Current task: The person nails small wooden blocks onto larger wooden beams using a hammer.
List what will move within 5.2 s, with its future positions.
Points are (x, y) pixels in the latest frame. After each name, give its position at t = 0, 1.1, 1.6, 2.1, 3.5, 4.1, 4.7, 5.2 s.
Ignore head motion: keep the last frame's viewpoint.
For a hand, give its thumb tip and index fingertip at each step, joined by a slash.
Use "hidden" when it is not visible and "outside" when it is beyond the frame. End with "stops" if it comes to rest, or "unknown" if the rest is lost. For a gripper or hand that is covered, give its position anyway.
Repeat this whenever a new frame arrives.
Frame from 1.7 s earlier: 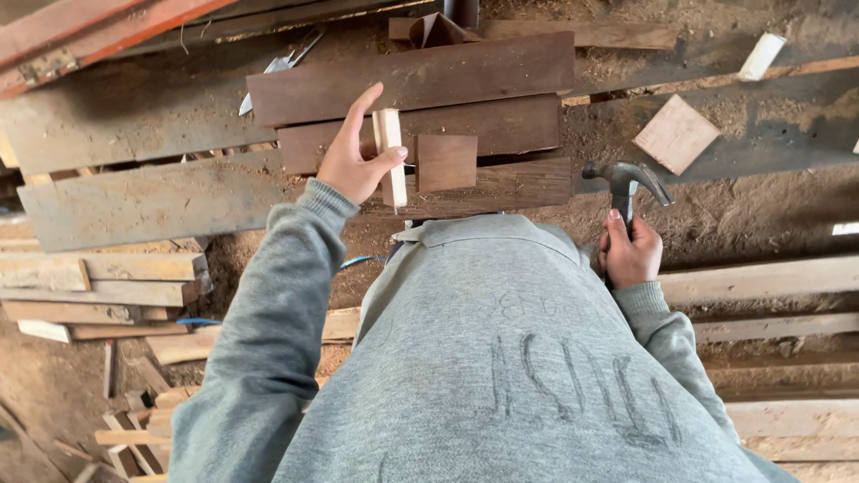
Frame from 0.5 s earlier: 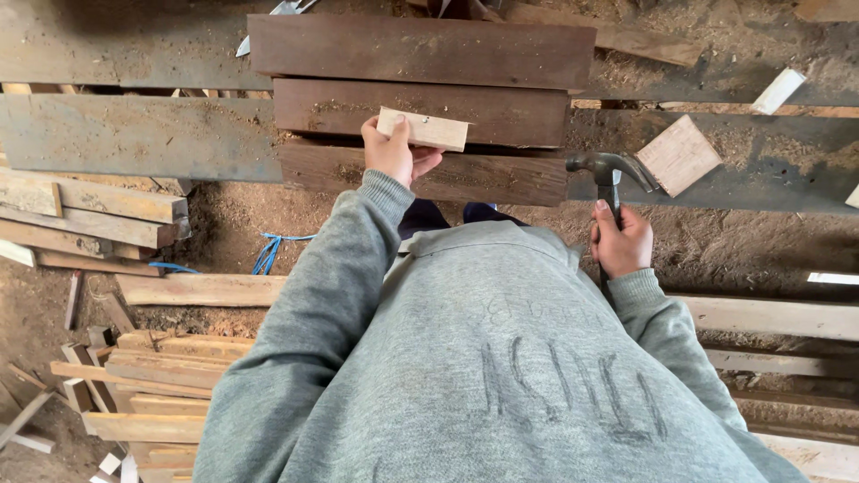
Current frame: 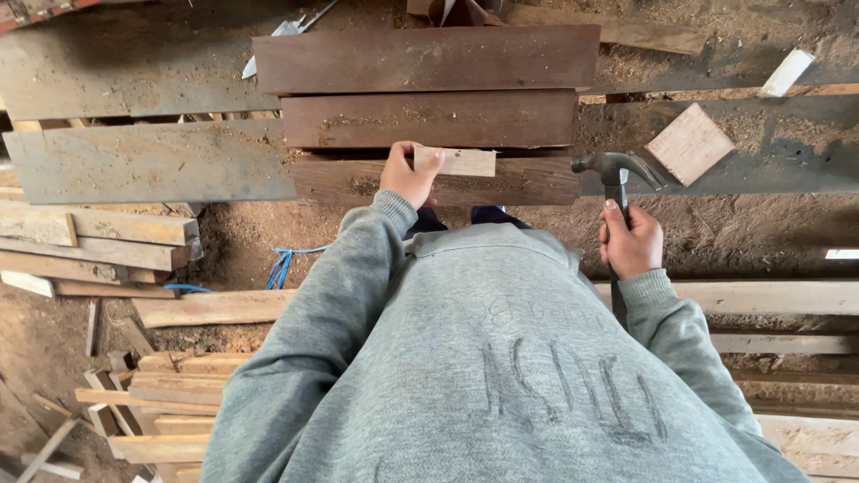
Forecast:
claw hammer: (615, 188) (462, 152) (456, 164) (465, 167) (477, 172) (483, 145) (497, 167) (464, 145)
pale narrow wooden block with nails: (455, 162) (459, 149) (459, 148) (462, 150) (469, 147) (465, 143) (465, 145) (455, 148)
left hand: (440, 150)/(423, 153) (427, 146)/(431, 163) (427, 143)/(432, 158) (432, 143)/(439, 159) (433, 140)/(411, 158) (430, 134)/(411, 155) (426, 135)/(401, 152) (377, 103)/(381, 133)
right hand: (608, 204)/(601, 222) (498, 176)/(514, 166) (491, 182)/(501, 160) (503, 182)/(518, 172) (508, 174)/(524, 155) (524, 164)/(539, 160) (515, 173)/(527, 158) (508, 158)/(528, 151)

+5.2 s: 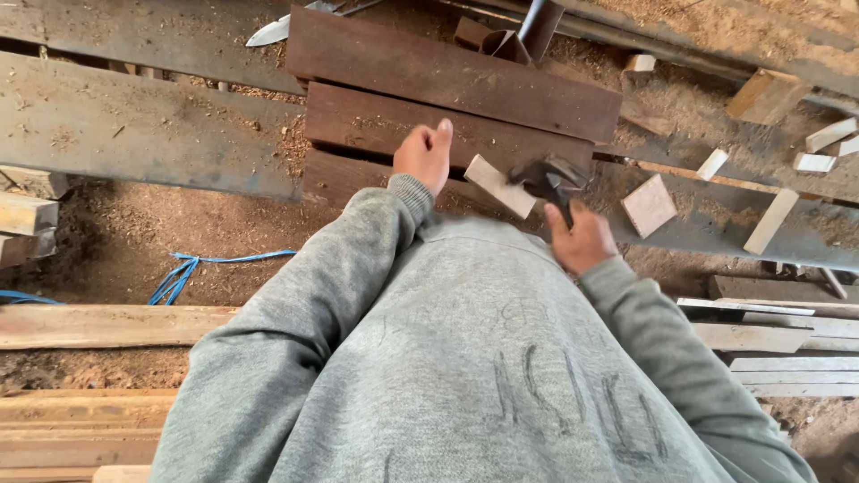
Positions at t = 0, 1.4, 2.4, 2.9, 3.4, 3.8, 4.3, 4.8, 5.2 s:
claw hammer: (556, 188) (628, 200) (795, 227) stops
pale narrow wooden block with nails: (501, 186) (500, 96) (533, 141) (546, 227) (562, 225) (558, 220) (576, 182) (574, 177) (567, 221)
brown wooden block: hidden (511, 136) (568, 179) (611, 241) (613, 254) (611, 247) (603, 239) (600, 240) (622, 253)
left hand: (447, 127)/(435, 154) (471, 126)/(470, 102) (501, 183)/(513, 142) (558, 274)/(547, 189) (583, 263)/(560, 200) (582, 259)/(565, 196) (594, 201)/(566, 181) (589, 194)/(564, 182) (587, 257)/(561, 203)
right hand: (557, 207)/(568, 205) (583, 222)/(571, 239) (602, 177)/(579, 144) (575, 249)/(589, 212) (579, 257)/(596, 227) (589, 240)/(590, 218) (582, 236)/(600, 215) (581, 234)/(598, 219) (591, 254)/(610, 214)

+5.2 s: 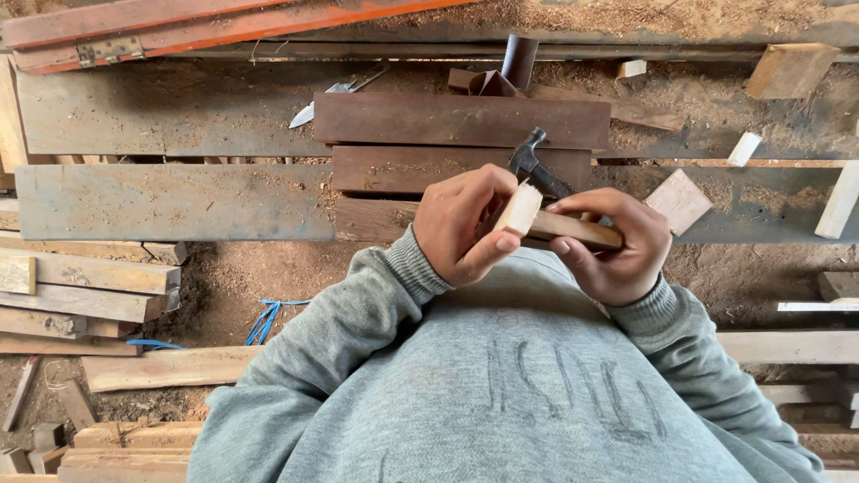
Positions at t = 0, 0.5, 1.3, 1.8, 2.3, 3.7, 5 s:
claw hammer: (544, 177) (544, 177) (544, 177) (544, 177) (544, 177) (563, 174) (584, 192)
pale narrow wooden block with nails: (518, 212) (490, 179) (482, 196) (552, 256) (542, 276) (485, 170) (511, 188)
brown wooden block: (574, 231) (545, 210) (553, 208) (576, 192) (557, 212) (497, 181) hidden
left hand: (520, 236)/(510, 198) (486, 190)/(488, 186) (468, 203)/(482, 174) (516, 207)/(517, 174) (523, 248)/(527, 226) (474, 199)/(463, 169) (486, 215)/(479, 189)
right hand: (552, 238)/(569, 200) (572, 227)/(579, 196) (555, 237)/(545, 199) (600, 190)/(576, 188) (560, 223)/(545, 204) (571, 220)/(582, 190) (586, 240)/(604, 251)

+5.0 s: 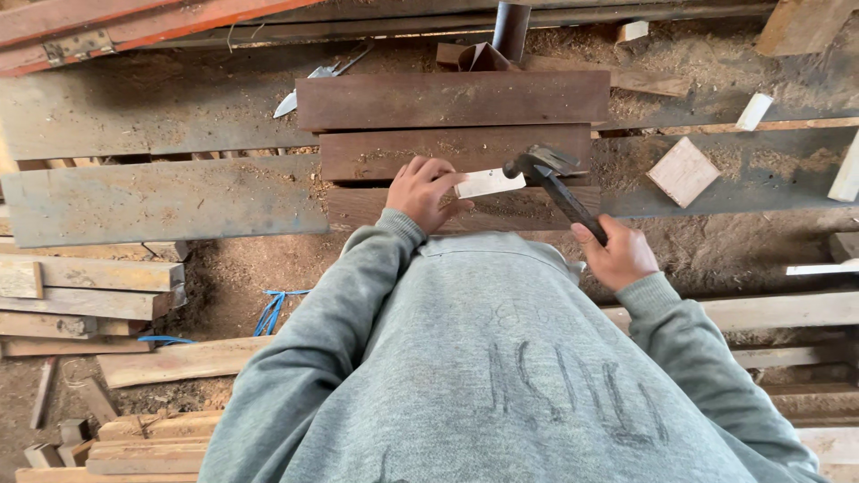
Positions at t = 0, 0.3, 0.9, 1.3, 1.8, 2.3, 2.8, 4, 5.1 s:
claw hammer: (561, 192) (546, 189) (576, 175) (572, 190) (583, 185) (637, 194) (600, 207) (555, 183) (562, 140)
pale narrow wooden block with nails: (489, 182) (487, 184) (476, 197) (479, 203) (479, 203) (479, 203) (479, 203) (479, 203) (461, 149)
left hand: (468, 207)/(460, 180) (462, 196)/(462, 193) (462, 204)/(455, 202) (458, 197)/(454, 197) (458, 210)/(448, 210) (433, 192)/(421, 198) (409, 187)/(402, 191) (395, 180)/(396, 184) (447, 171)/(449, 163)
right hand: (573, 230)/(593, 239) (561, 221)/(587, 237) (585, 216)/(596, 221) (585, 224)/(601, 224) (598, 223)/(609, 220) (618, 227)/(620, 227) (581, 230)/(598, 218) (583, 223)/(603, 219) (530, 188)/(532, 167)

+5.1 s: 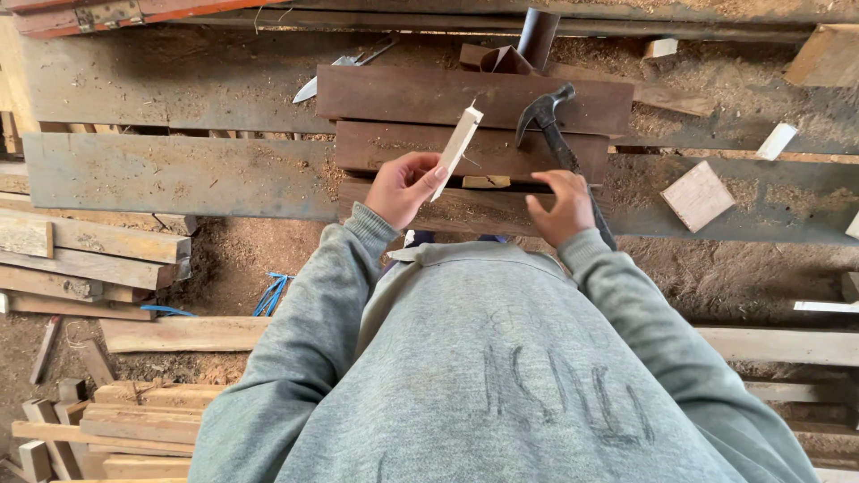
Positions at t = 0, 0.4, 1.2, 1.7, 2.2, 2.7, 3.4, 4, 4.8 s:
pale narrow wooden block with nails: (455, 152) (425, 162) (436, 134) (458, 143) (395, 143) (402, 154) (526, 140) (618, 179) (543, 160)
brown wooden block: (486, 181) (487, 178) (514, 226) (536, 240) (619, 212) (550, 194) (562, 197) (590, 228) (672, 179)
narrow brown wood fragment: hidden hidden hidden (495, 227) (439, 205) (438, 216) (533, 210) (587, 230) (678, 182)
left hand: (443, 172)/(447, 164) (413, 176)/(430, 183) (490, 197)/(477, 154) (491, 198)/(489, 161) (430, 176)/(427, 152) (433, 195)/(424, 170) (546, 193)/(528, 160) (591, 218)/(588, 192) (537, 200)/(526, 194)
right hand: (529, 196)/(534, 175) (503, 188)/(508, 173) (556, 203)/(545, 193) (576, 206)/(554, 194) (669, 192)/(652, 186) (574, 188)/(569, 169) (547, 225)/(559, 183) (600, 232)/(597, 208) (689, 181)/(689, 178)

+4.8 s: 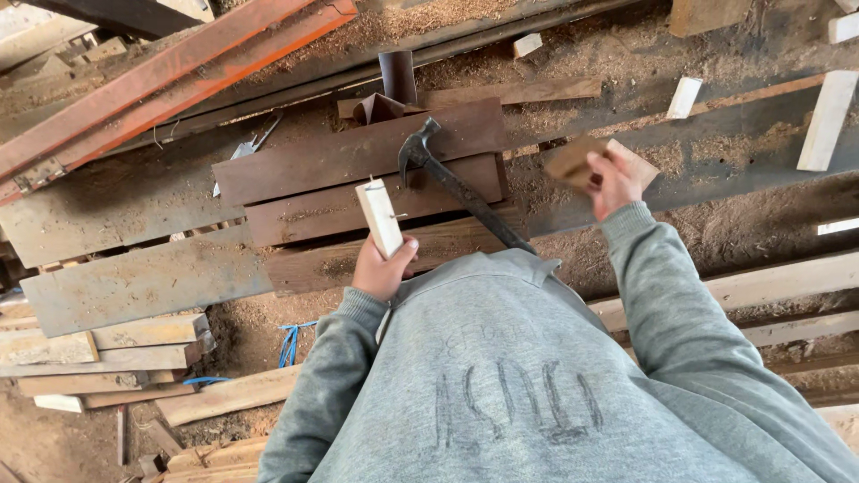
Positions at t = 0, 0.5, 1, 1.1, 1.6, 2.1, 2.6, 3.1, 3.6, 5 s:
claw hammer: (456, 185) (456, 185) (456, 185) (456, 185) (456, 185) (419, 177) (417, 182) (426, 210) (442, 209) (424, 152)
pale narrow wooden block with nails: (380, 219) (379, 226) (360, 225) (343, 227) (280, 254) (269, 244) (290, 220) (287, 197) (290, 200) (279, 254)
brown wooden block: (574, 161) (542, 146) stops
narrow brown wood fragment: (580, 164) (565, 106) stops
pinkish square wooden block: (634, 165) (599, 176) (556, 174) (512, 183) (332, 233) (305, 222) (305, 222) (305, 222) (305, 222) (340, 208)
left hand: (413, 243)/(406, 238) (411, 249)/(400, 247) (386, 247)/(375, 235) (370, 249)/(360, 238) (307, 272)/(302, 266) (246, 254)/(283, 254) (286, 240)/(274, 224) (297, 217)/(282, 215) (300, 222)/(283, 212) (294, 266)/(293, 255)
right hand: (590, 160)/(596, 152) (576, 204)/(636, 165) (550, 204)/(592, 163) (513, 214)/(551, 163) (361, 260)/(351, 195) (427, 212)/(446, 173) (437, 212)/(457, 188) (447, 244)/(469, 233) (458, 246)/(478, 239) (377, 228)/(351, 157)

